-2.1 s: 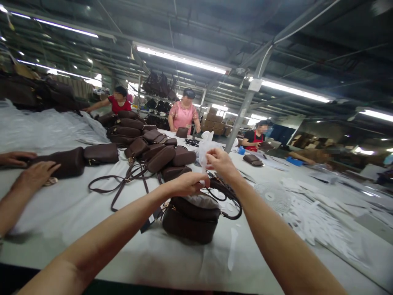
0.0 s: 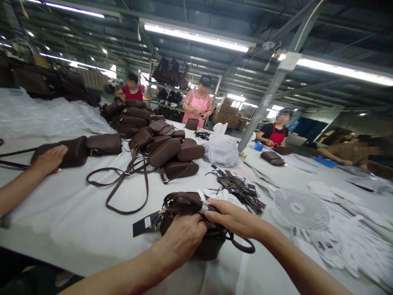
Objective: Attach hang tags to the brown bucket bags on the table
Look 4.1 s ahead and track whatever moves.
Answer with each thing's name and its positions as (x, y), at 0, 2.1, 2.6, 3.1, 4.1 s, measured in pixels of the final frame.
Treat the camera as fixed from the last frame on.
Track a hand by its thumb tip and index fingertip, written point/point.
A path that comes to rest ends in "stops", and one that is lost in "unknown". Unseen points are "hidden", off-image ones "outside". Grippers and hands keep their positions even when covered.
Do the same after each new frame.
brown leather bucket bag: (196, 231) (197, 231) (203, 237) (201, 238) (209, 243)
left hand: (199, 228)/(204, 228) (184, 226)/(184, 217) (187, 219)/(183, 219) (187, 219)/(185, 220) (213, 202)/(214, 206)

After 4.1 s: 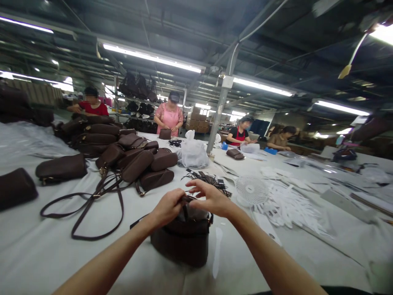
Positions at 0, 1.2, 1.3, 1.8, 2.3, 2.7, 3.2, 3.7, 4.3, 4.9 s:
brown leather bucket bag: (182, 235) (186, 236) (184, 236) (180, 238) (180, 239) (181, 250) (176, 241) (176, 242) (191, 243) (190, 248)
left hand: (184, 200)/(185, 204) (203, 222)/(206, 220) (204, 222)/(207, 220) (199, 221)/(203, 221) (200, 223)/(202, 226) (200, 229)/(197, 227) (205, 227)/(200, 233) (194, 220)/(194, 222) (192, 216)/(190, 221) (187, 206)/(196, 202)
right hand: (194, 208)/(188, 188) (211, 220)/(213, 214) (209, 221)/(214, 215) (202, 240)/(209, 215) (214, 222)/(211, 216) (213, 216)/(211, 209) (214, 224)/(215, 211) (194, 234)/(198, 229) (211, 238)/(210, 233) (215, 226)/(209, 217)

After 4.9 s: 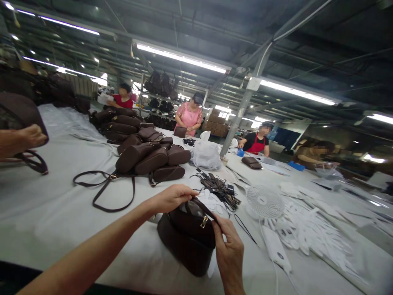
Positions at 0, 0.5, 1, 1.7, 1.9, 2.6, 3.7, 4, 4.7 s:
brown leather bucket bag: (189, 238) (183, 238) (186, 235) (192, 248) (193, 247) (198, 250) (199, 251) (200, 236) (196, 224)
left hand: (192, 199)/(200, 198) (186, 199)/(186, 201) (177, 194)/(183, 189) (174, 208)/(183, 208) (177, 210)/(184, 209) (208, 234)/(213, 225) (208, 224)/(204, 229) (202, 213)/(197, 220) (185, 223)/(195, 203)
right hand: (216, 224)/(211, 215) (202, 225)/(210, 209) (206, 225)/(205, 220) (219, 234)/(217, 230) (219, 235)/(216, 230) (218, 227)/(219, 232) (219, 237)/(222, 239) (220, 226)/(224, 225) (220, 211)/(219, 208)

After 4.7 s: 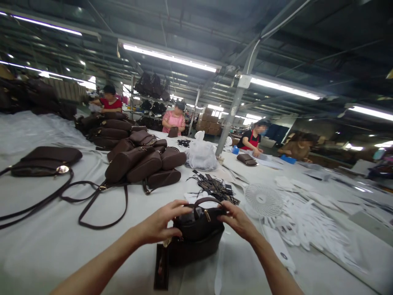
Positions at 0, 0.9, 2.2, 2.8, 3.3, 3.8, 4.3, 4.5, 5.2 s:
brown leather bucket bag: (195, 235) (195, 243) (193, 244) (200, 243) (199, 245) (200, 248) (201, 250) (200, 250) (204, 253)
left hand: (184, 237)/(193, 212) (200, 244)/(201, 246) (201, 244)/(205, 224) (208, 252)/(202, 244) (209, 245)/(209, 243) (200, 235)/(203, 233) (199, 243)/(206, 237) (200, 239)/(204, 241) (195, 235)/(196, 216)
right hand: (220, 217)/(219, 213) (206, 225)/(209, 230) (199, 231)/(197, 230) (215, 214)/(213, 212) (219, 206)/(219, 216) (212, 216)/(214, 227) (214, 220)/(213, 228) (212, 224)/(211, 231) (192, 220)/(194, 233)

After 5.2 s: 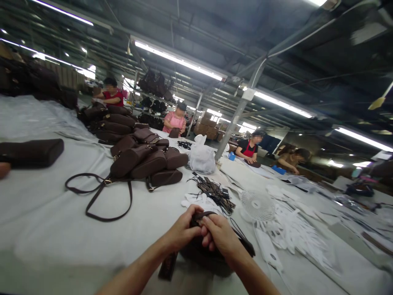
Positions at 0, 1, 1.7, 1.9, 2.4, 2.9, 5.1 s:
brown leather bucket bag: (212, 246) (206, 245) (204, 243) (204, 244) (205, 242) (204, 246) hidden
brown leather bucket bag: (130, 161) (130, 161) (130, 161) (130, 161) (130, 161) (130, 161) (129, 169)
left hand: (204, 231)/(204, 213) (195, 218)/(198, 212) (190, 224)/(196, 215) (193, 226)/(197, 219) (195, 231)/(187, 231) (191, 222)/(185, 228) (154, 213)/(152, 216)
right hand: (201, 216)/(202, 228) (190, 214)/(192, 227) (209, 232)/(204, 223) (201, 233)/(201, 228) (198, 230)/(199, 228) (201, 233)/(203, 228) (142, 170)/(144, 168)

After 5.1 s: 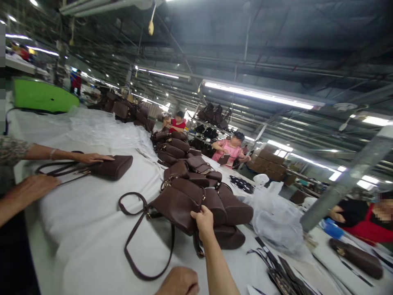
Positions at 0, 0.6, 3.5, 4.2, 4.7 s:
brown leather bucket bag: (179, 206) outside outside outside outside
right hand: (192, 212)/(194, 208) outside outside unknown

